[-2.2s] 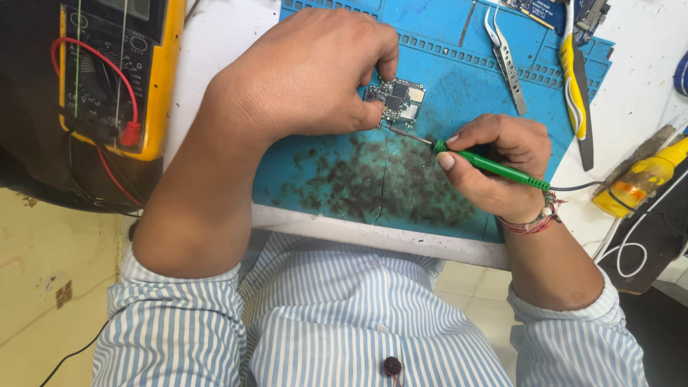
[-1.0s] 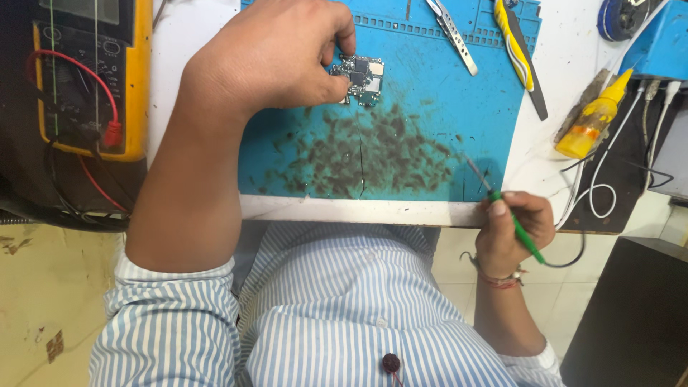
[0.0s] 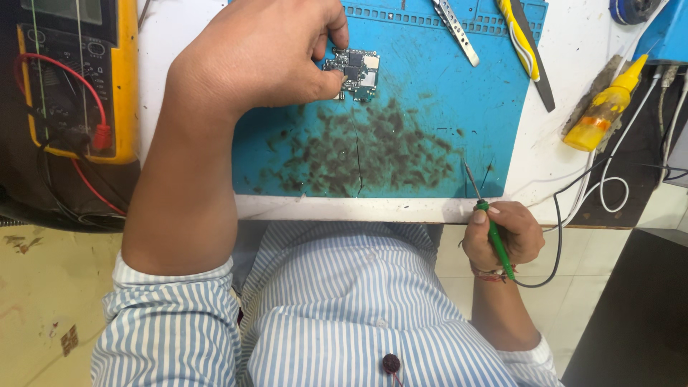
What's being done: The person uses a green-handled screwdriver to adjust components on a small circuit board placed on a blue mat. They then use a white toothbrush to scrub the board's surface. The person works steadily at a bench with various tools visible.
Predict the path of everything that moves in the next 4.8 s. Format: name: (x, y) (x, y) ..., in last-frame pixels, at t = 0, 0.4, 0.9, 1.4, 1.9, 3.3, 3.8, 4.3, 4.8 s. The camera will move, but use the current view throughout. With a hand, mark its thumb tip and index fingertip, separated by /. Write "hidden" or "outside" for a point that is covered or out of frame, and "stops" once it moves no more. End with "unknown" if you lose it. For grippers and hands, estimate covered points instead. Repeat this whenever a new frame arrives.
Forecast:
green-handled soldering iron: (492, 230) (483, 228) (508, 169) (438, 117) (430, 124) stops
left hand: (329, 83)/(335, 42) (329, 82)/(335, 42) (325, 83)/(332, 44) (326, 87)/(331, 50) (325, 89)/(328, 54) stops
right hand: (481, 199)/(493, 202) (472, 202)/(482, 206) (500, 163)/(504, 156) (417, 112)/(426, 110) (407, 121)/(416, 115) stops

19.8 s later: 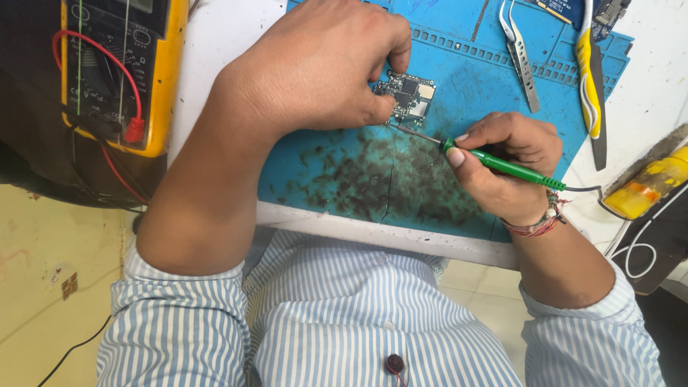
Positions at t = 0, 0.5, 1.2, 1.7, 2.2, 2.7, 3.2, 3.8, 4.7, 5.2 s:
green-handled soldering iron: (479, 158) (480, 155) (479, 158) (483, 155) (484, 158) (479, 160) (529, 136) (503, 144) (504, 134) (483, 139)
small green circuit board: (407, 98) (407, 99) (407, 99) (407, 98) (408, 99) (406, 99) (406, 97) (396, 98) (391, 93) (384, 79)
left hand: (380, 103)/(389, 63) (379, 102)/(388, 64) (379, 102)/(388, 64) (380, 104)/(389, 65) (380, 105)/(387, 65) (379, 104)/(388, 65) (377, 103)/(391, 63) (381, 108)/(369, 72) (384, 135)/(369, 85) (390, 176)/(379, 120)
right hand: (456, 149)/(468, 143) (456, 146)/(470, 140) (455, 149)/(469, 144) (459, 146)/(471, 142) (459, 147)/(471, 142) (457, 151)/(470, 147) (506, 120)/(515, 121) (487, 133)/(492, 128) (483, 124)/(496, 116) (462, 135)/(474, 126)

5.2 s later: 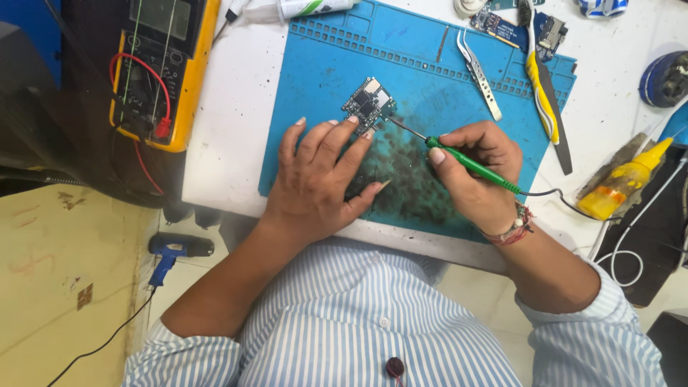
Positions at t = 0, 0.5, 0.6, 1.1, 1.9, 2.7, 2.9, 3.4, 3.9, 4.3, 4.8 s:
green-handled soldering iron: (455, 155) (450, 169) (448, 170) stops
right hand: (437, 152)/(446, 145) (436, 162)/(446, 158) (434, 163)/(444, 160) (431, 165)/(442, 160) stops

